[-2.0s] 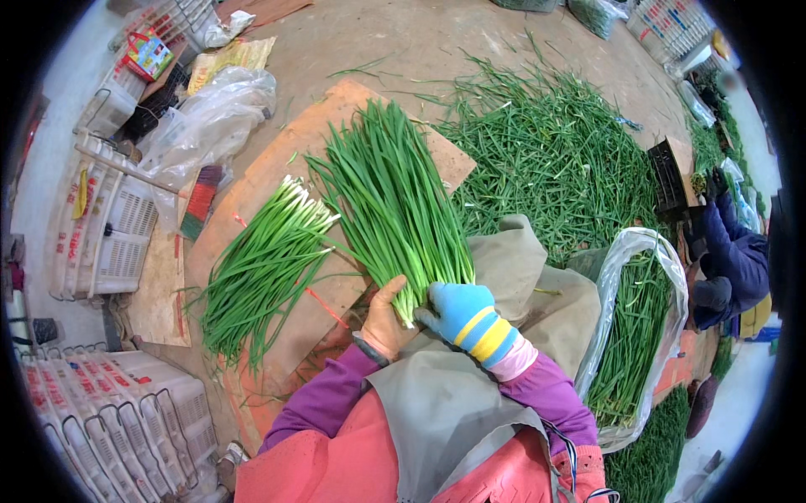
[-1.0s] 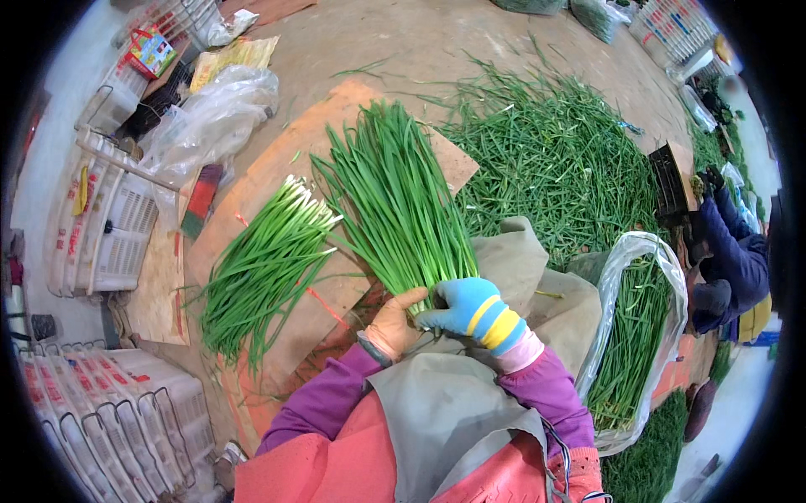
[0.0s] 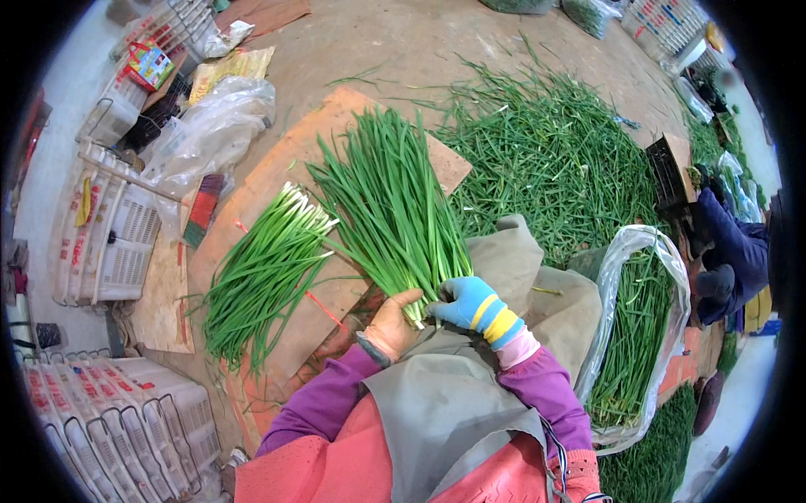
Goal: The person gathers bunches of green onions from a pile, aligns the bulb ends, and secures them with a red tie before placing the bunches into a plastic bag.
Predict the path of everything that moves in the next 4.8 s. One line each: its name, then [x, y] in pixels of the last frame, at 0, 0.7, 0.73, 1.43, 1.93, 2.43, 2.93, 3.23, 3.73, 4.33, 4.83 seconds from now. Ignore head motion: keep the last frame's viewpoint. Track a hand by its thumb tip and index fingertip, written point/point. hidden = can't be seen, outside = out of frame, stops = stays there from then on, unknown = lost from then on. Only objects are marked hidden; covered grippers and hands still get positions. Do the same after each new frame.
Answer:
left hand: [419, 292]/[431, 284] [426, 281]/[437, 280] [422, 280]/[435, 280] [396, 273]/[427, 271] [413, 273]/[433, 271] [400, 272]/[427, 273] [426, 312]/[432, 300] [421, 305]/[430, 295] [413, 279]/[426, 272] [402, 273]/[425, 265] [416, 281]/[424, 271]
right hand: [429, 308]/[444, 306] [459, 280]/[462, 257] [441, 301]/[446, 274] [430, 310]/[440, 305] [467, 288]/[457, 289] [419, 267]/[422, 271] [399, 254]/[405, 257] [503, 144]/[487, 137] [431, 256]/[441, 251] [424, 329]/[431, 254] [419, 308]/[419, 251]

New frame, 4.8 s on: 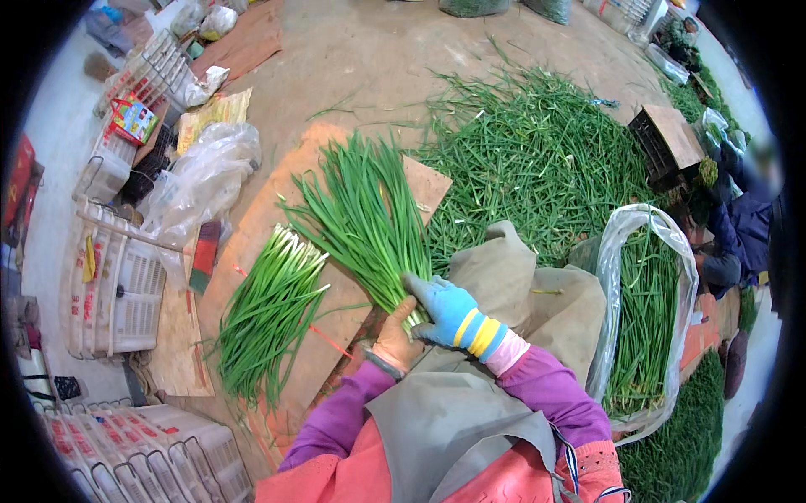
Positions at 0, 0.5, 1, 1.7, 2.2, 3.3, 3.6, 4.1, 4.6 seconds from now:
bunch of trimmed green onions: [373, 229] [410, 187] [588, 183] [570, 203] [560, 200] [483, 212] [321, 272] [191, 294] [254, 288]
left hand: [412, 302]/[419, 290] [457, 244]/[465, 246] [503, 205]/[494, 157] [501, 277]/[502, 208] [495, 216]/[498, 211] [503, 284]/[553, 286] [407, 336]/[410, 328] [209, 288]/[196, 274] [267, 302]/[247, 259]
right hand: [417, 328]/[408, 273] [479, 264]/[502, 222] [526, 211]/[503, 195] [531, 233]/[514, 212] [514, 237]/[499, 216] [511, 314]/[463, 304] [436, 350]/[394, 323] [583, 238]/[557, 224] [420, 291]/[415, 279]

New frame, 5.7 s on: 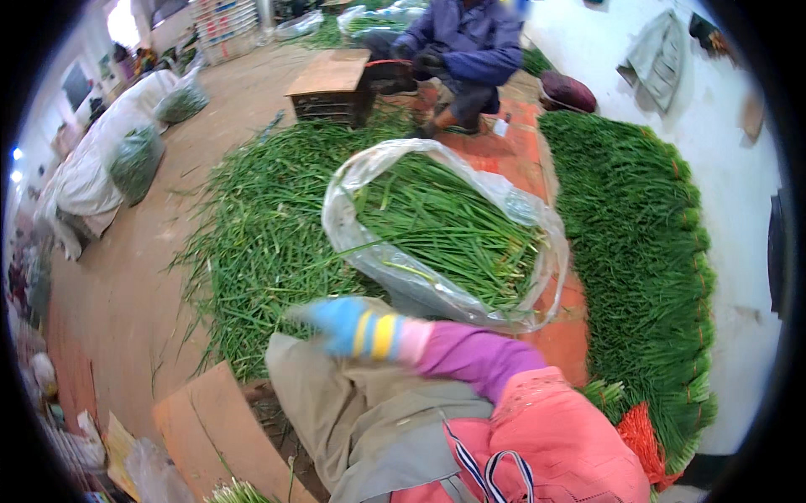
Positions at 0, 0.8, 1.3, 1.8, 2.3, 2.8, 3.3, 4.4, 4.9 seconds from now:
bunch of untrimmed green onions: hidden [458, 199] [461, 212] [460, 213] [445, 238] [427, 238] [420, 243] [415, 246] [422, 245]
left hand: [256, 502]/[232, 487] [447, 290]/[435, 244] [462, 290]/[448, 258] [470, 243]/[482, 242] [435, 269]/[449, 270] [466, 269]/[445, 260] [426, 270]/[442, 268] [416, 277]/[434, 275] [432, 287]/[444, 286]
right hand: [312, 339]/[287, 311] [490, 221]/[490, 179] [487, 220]/[487, 193] [452, 223]/[461, 197] [523, 224]/[516, 226] [465, 299]/[473, 275] [539, 239]/[530, 239] [448, 286]/[454, 278] [467, 318]/[461, 311]

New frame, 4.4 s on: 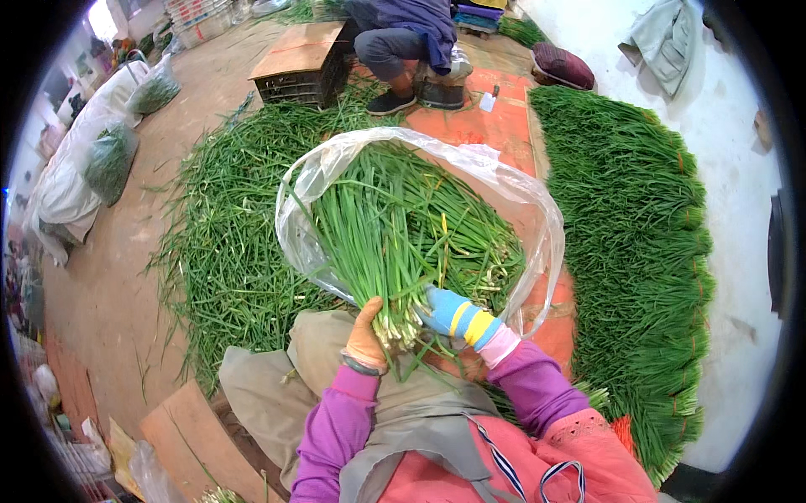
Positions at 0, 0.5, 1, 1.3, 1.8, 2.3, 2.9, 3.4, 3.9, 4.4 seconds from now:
bunch of untrimmed green onions: [375, 258] [384, 255] [388, 258] [355, 285] [224, 296] [114, 339] [123, 420] [114, 427] [124, 427] [122, 422]
left hand: [374, 298]/[395, 293] [394, 306]/[409, 302] [388, 309]/[414, 306] [339, 360]/[387, 345] [280, 423]/[282, 370] [184, 430]/[169, 404] [159, 435]/[134, 420] [113, 432]/[107, 427] [77, 416]/[82, 410] unknown
right hand: [411, 306]/[421, 291] [434, 338]/[428, 328] [437, 351]/[442, 338] [440, 271]/[441, 244] [323, 320]/[285, 272] [106, 389]/[82, 340] [155, 455]/[117, 419] [133, 459]/[114, 442] [181, 369]/[182, 332] [169, 361]/[161, 364]

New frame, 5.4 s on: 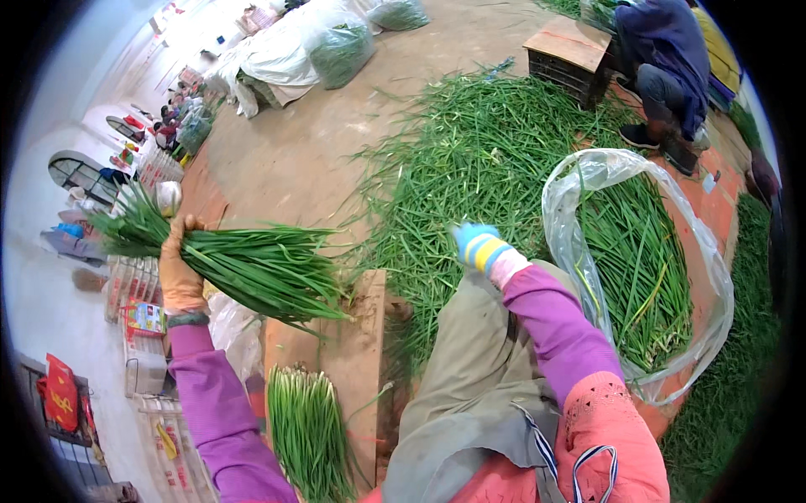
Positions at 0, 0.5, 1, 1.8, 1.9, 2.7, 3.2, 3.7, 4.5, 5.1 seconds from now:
bunch of untrimmed green onions: [239, 262] [211, 246] [161, 293] [135, 281] [148, 261] [368, 302] [372, 333] [380, 326] [362, 333] [376, 329]
left hand: [177, 220]/[188, 220] [108, 160]/[127, 140] [52, 217]/[58, 224] unknown
right hand: [459, 256]/[451, 228] [355, 314]/[346, 254] [293, 223]/[290, 126] [419, 289]/[410, 250] [389, 270]/[380, 219] [499, 375]/[480, 366] [522, 305]/[511, 298] [486, 336]/[484, 325] [519, 285]/[516, 280] [454, 281]/[450, 273]

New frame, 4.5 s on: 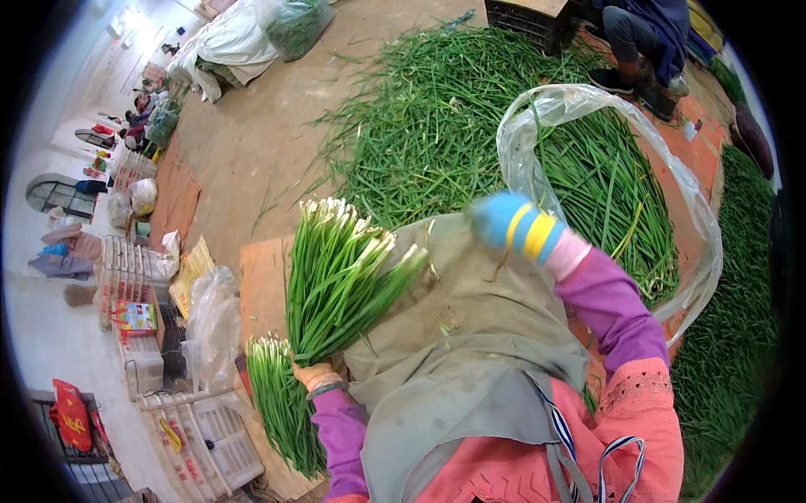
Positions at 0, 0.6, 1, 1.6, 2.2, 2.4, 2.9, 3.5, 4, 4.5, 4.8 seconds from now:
bunch of untrimmed green onions: [334, 292] [345, 286] [345, 287] [343, 296] [351, 291] [349, 292] [355, 294] stops
left hand: [298, 351]/[300, 338] [295, 346]/[305, 328] [295, 343]/[306, 325] [293, 340]/[306, 323] [288, 335]/[305, 316] [288, 331]/[304, 313] [288, 334]/[304, 315] [290, 335]/[308, 314] [283, 339]/[298, 317] [284, 335]/[292, 332] [278, 342]/[286, 331]
right hand: [479, 228]/[477, 224] [408, 227]/[404, 220] [450, 289]/[441, 273] [451, 346]/[428, 323] [391, 247]/[384, 230] [408, 259]/[402, 246] [475, 170]/[471, 156] [441, 301]/[437, 304] [495, 213]/[490, 212] [380, 269]/[392, 278] [495, 182]/[495, 187]

